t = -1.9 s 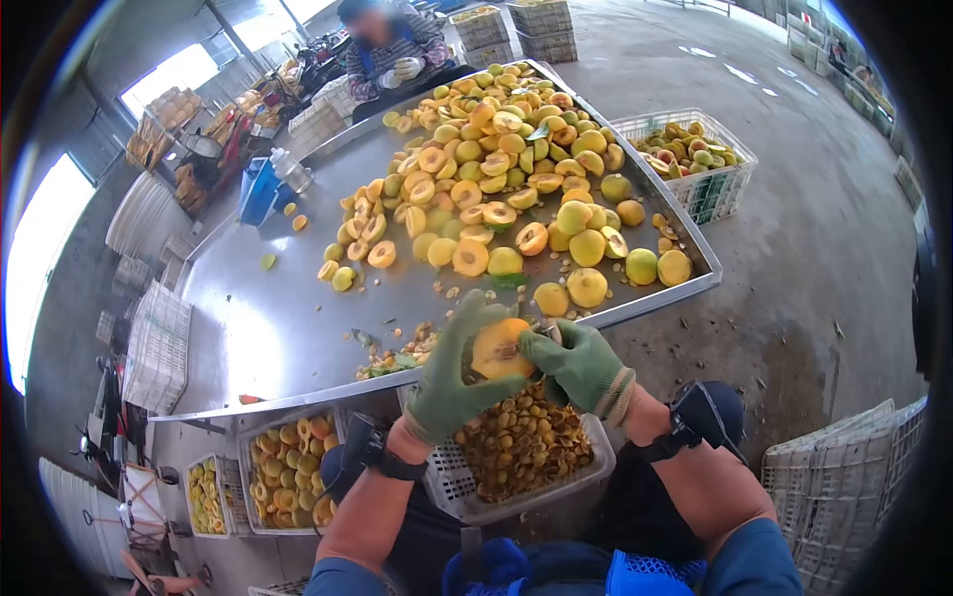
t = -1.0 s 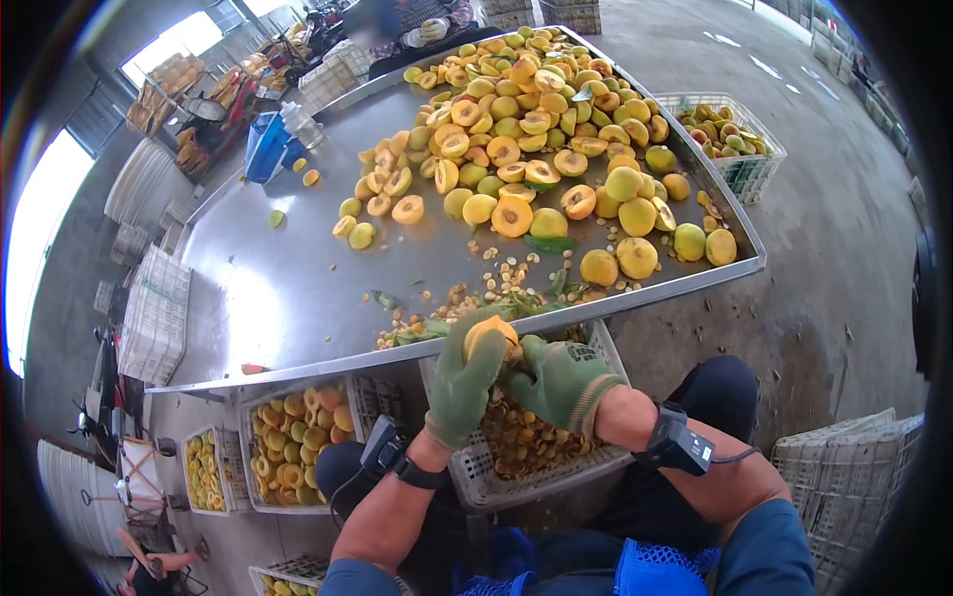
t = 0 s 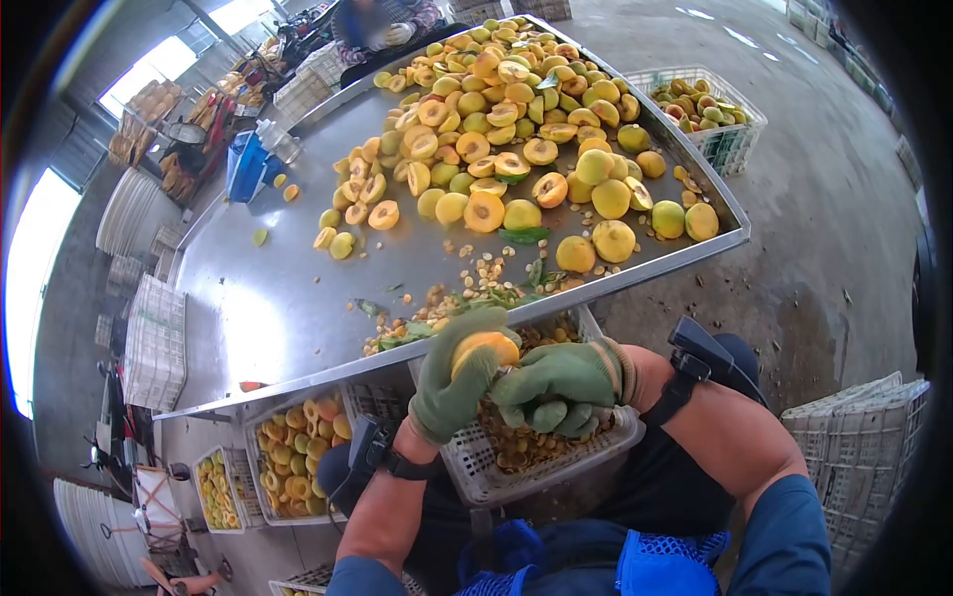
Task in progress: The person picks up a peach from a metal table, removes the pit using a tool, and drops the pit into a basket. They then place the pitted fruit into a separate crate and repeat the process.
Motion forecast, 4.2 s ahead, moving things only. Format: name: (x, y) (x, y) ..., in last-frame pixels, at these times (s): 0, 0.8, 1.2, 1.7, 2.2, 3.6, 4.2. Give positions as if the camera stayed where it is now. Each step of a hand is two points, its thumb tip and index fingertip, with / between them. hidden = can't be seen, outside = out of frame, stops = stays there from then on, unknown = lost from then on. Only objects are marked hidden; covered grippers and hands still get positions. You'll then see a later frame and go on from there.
metal pitting tool: (503, 372) (502, 414) (521, 402) (536, 424) (536, 425) (504, 352) (509, 361)
orange-yellow peach half: (485, 355) (429, 366) (346, 396) hidden hidden hidden hidden
yellow peach half: (575, 255) (575, 255) (575, 255) (575, 255) (575, 255) (487, 347) (493, 343)
left hand: (488, 355)/(491, 317) (373, 338)/(437, 319) (308, 369)/(356, 356) (282, 464)/(281, 458) (513, 256)/(508, 234) (467, 324)/(493, 307) (476, 332)/(488, 311)
right hand: (502, 398)/(521, 421) (493, 424)/(528, 449) (509, 415)/(545, 415) (535, 451)/(555, 431) (547, 444)/(556, 434) (501, 371)/(508, 343) (502, 383)/(518, 377)

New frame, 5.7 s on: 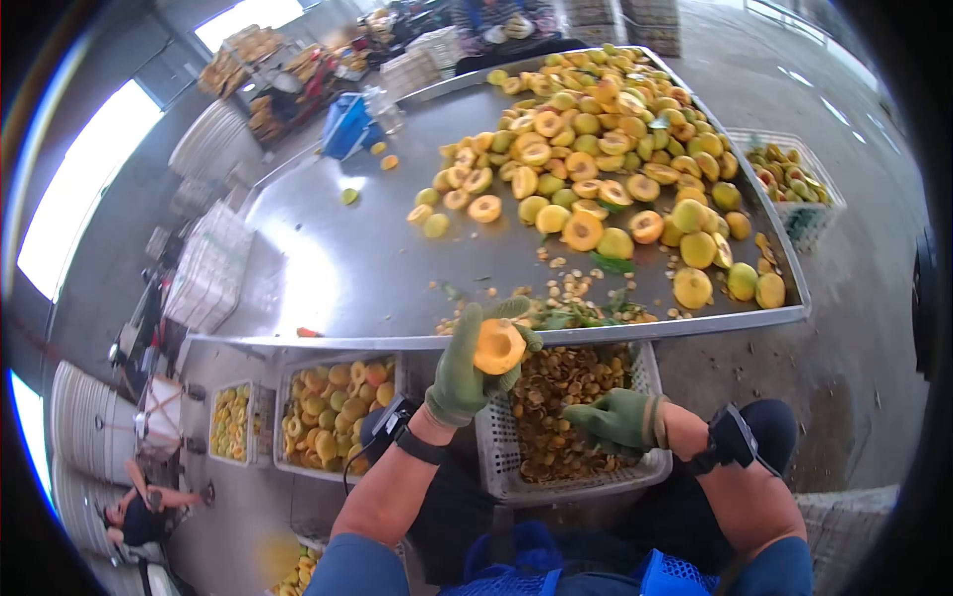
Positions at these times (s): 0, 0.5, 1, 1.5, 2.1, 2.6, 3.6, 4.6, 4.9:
metal pitting tool: (575, 414) (593, 439) (605, 441) (658, 346) (574, 360) (570, 372) (587, 381) (591, 387) hidden
yellow peach half: (692, 288) (692, 288) (692, 288) (595, 288) (551, 347) (550, 355) (558, 360) (570, 363) (590, 355)
left hand: (467, 309)/(518, 308) (314, 405)/(307, 393) (707, 291)/(683, 269) (598, 274)/(623, 270) (538, 328)/(569, 319) (558, 341)/(568, 328) (570, 347)/(579, 330) (586, 357)/(602, 340) (597, 369)/(607, 356)
right hand: (567, 415)/(592, 450) (589, 456)/(601, 444) (611, 450)/(621, 451) (647, 364)/(651, 358) (569, 379)/(583, 371) (560, 392)/(571, 387) (573, 399)/(579, 428) (586, 408)/(585, 435) (593, 420)/(600, 446)

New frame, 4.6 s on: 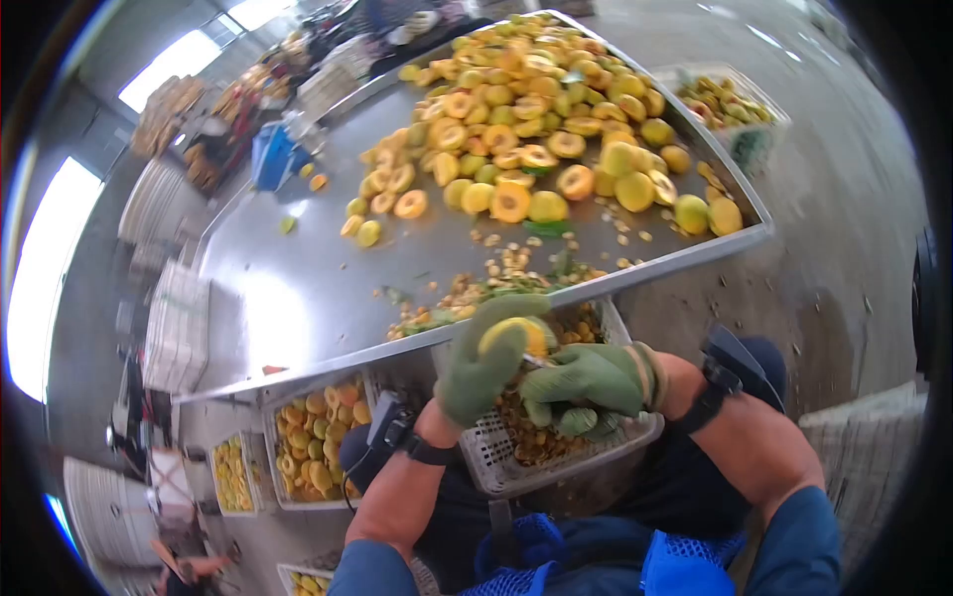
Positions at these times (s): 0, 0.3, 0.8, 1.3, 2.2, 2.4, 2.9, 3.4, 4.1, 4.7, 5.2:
metal pitting tool: (536, 362) hidden hidden hidden hidden (518, 382) (521, 398) (523, 413) (560, 378) (520, 306) (506, 327)
yellow peach half: (514, 341) (520, 335) (480, 352) (484, 337) (443, 328) (445, 339) (439, 349) hidden hidden hidden hidden
orange-yellow peach half: (509, 203) (509, 203) (509, 203) (509, 203) (509, 203) (509, 203) (509, 203) (509, 203) (515, 191) (496, 303) (495, 320)
left hand: (522, 331)/(538, 310) (537, 341)/(546, 325) (487, 365)/(489, 342) (487, 340)/(504, 301) (412, 306)/(462, 288) (403, 309)/(460, 293) (428, 345)/(430, 311) (289, 431)/(287, 427) (520, 201)/(508, 166) (458, 274)/(497, 262) (469, 292)/(494, 282)
right hand: (534, 386)/(543, 415) (549, 396)/(563, 422) (526, 383)/(535, 427) (529, 373)/(534, 418) (524, 380)/(552, 412) (510, 376)/(552, 418) (519, 347)/(544, 390) (507, 403)/(542, 426) (557, 395)/(571, 383) (515, 330)/(522, 326) (505, 352)/(522, 329)

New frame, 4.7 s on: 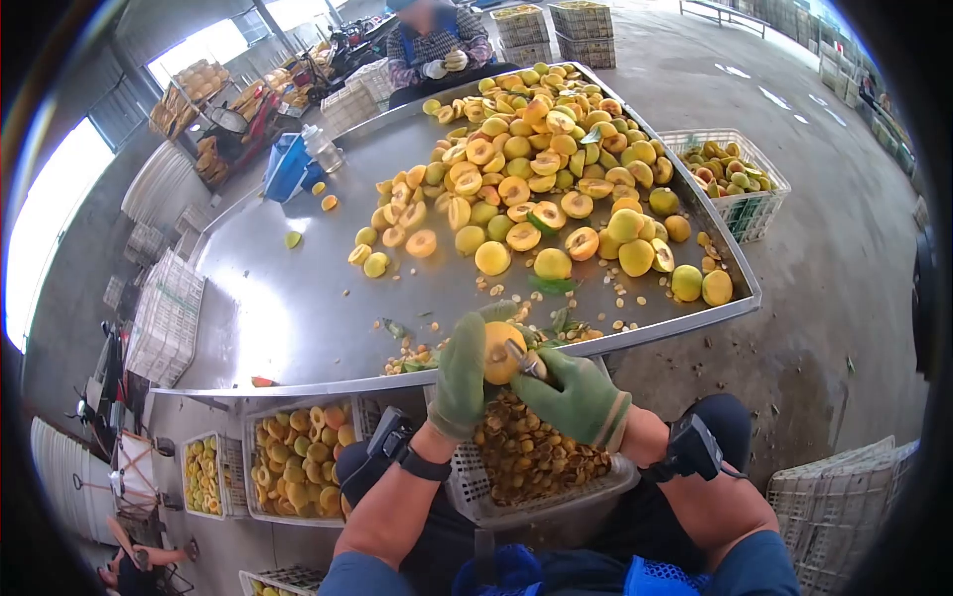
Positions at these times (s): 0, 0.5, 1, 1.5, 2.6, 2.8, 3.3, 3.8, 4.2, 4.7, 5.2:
metal pitting tool: (526, 361) (509, 377) (512, 387) (514, 385) (516, 407) (504, 418) (515, 420) (535, 422) (552, 440) (592, 379) (529, 376)
orange-yellow peach half: (500, 353) (496, 368) (500, 374) (503, 377) (509, 380) (503, 388) (500, 399) (411, 393) hidden hidden hidden
yellow peach half: (491, 258) (491, 258) (491, 258) (491, 258) (491, 258) (491, 258) (491, 258) (491, 258) (491, 258) (484, 253) (497, 364)
left hand: (473, 326)/(507, 316) (480, 342)/(502, 335) (490, 356)/(502, 341) (488, 353)/(501, 346) (490, 362)/(511, 343) (484, 371)/(507, 353) (475, 366)/(514, 363) (383, 376)/(411, 363) (324, 350)/(321, 337) (496, 255)/(494, 240) (509, 387)/(512, 337)
right hand: (519, 382)/(525, 378) (507, 400)/(523, 380) (513, 410)/(522, 395) (515, 414)/(526, 391) (521, 410)/(529, 437) (518, 416)/(531, 445) (524, 445)/(534, 472) (526, 424)/(555, 445) (545, 452)/(569, 453) (588, 399)/(599, 400) (525, 394)/(539, 385)

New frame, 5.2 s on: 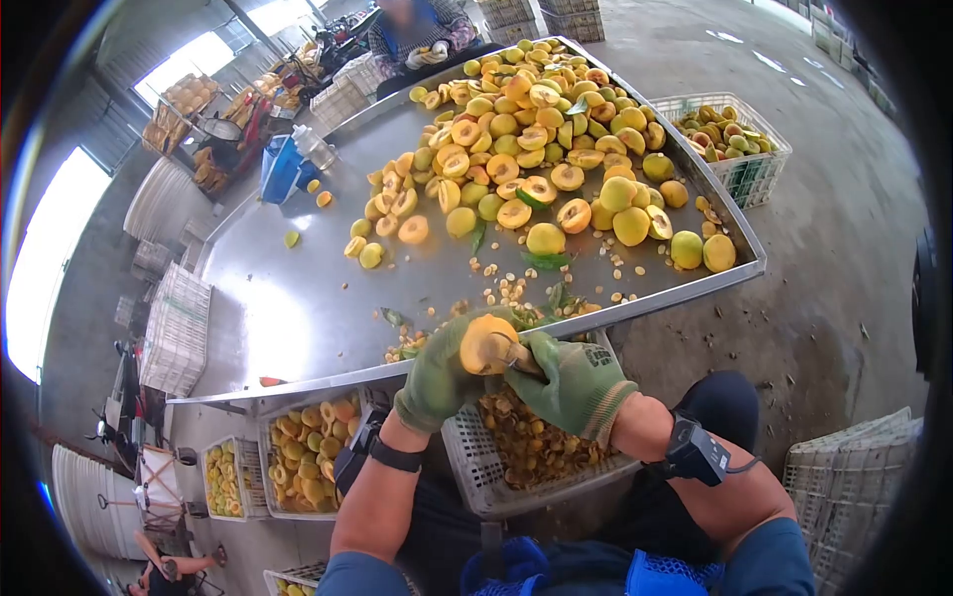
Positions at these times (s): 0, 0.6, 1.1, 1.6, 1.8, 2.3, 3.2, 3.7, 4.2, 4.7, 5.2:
metal pitting tool: (517, 356) (510, 373) (512, 379) (514, 381) (517, 383) (523, 383) (510, 391) (505, 416) (530, 472) (548, 415) (563, 329)
yellow peach half: (488, 346) (490, 369) (497, 364) (498, 361) (502, 360) (496, 368) (502, 367) (445, 356) hidden hidden hidden
yellow-green peach half: (545, 240) (545, 240) (545, 240) (545, 240) (545, 240) (545, 240) (545, 240) (545, 240) (545, 240) (506, 258) (443, 288)
left hand: (498, 369)/(497, 316) (482, 368)/(495, 349) (476, 351)/(493, 337) (486, 358)/(492, 331) (499, 366)/(499, 333) (501, 373)/(507, 333) (485, 356)/(505, 333) (415, 336)/(466, 326) (294, 437)/(289, 424) (540, 242)/(537, 233) (449, 297)/(450, 265)
right hand: (513, 375)/(529, 365) (509, 394)/(525, 374) (509, 400)/(526, 384) (507, 405)/(512, 396) (512, 409)/(515, 407) (525, 414)/(539, 432) (500, 427)/(514, 444) (510, 422)/(527, 469) (541, 488)/(521, 478) (544, 442)/(565, 431) (541, 350)/(553, 359)

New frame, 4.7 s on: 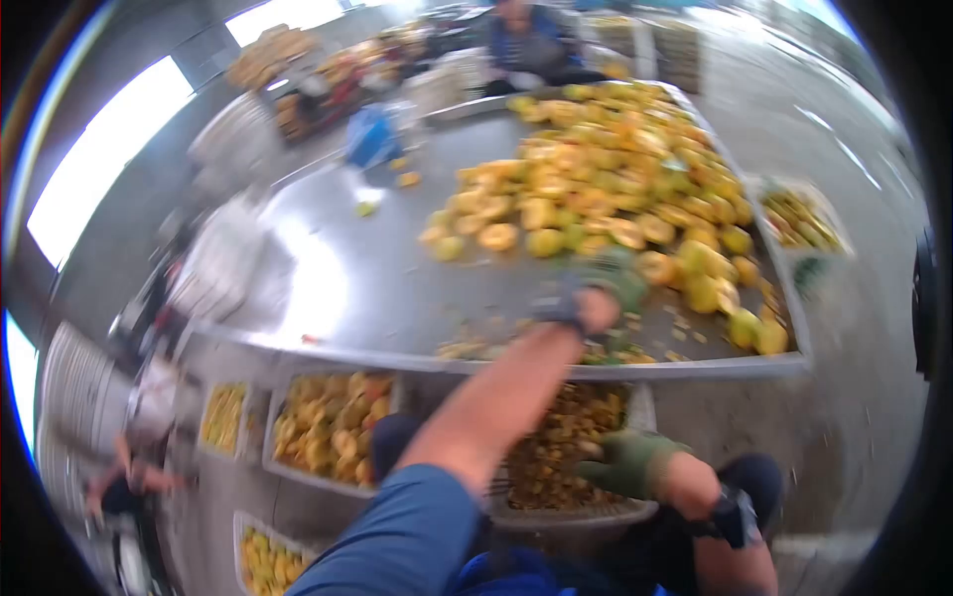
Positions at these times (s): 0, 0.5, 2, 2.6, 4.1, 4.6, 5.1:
metal pitting tool: (590, 450) (631, 376) (564, 397) (570, 398) (565, 411) (560, 407) (555, 404)
yellow-green peach half: (588, 293) (532, 307) (548, 378) (554, 376) (552, 384) (553, 379) (558, 377)
left hand: (620, 285)/(620, 276) (540, 318)/(547, 288) (550, 364)/(562, 361) (558, 365)/(566, 359) (556, 381)/(571, 356) (552, 382)/(563, 340) (561, 376)/(581, 354)
right hand: (580, 474)/(599, 469) (606, 389)/(613, 400) (554, 417)/(568, 407) (559, 415)/(572, 407) (548, 425)/(556, 456) (550, 415)/(551, 452) (541, 419)/(545, 455)

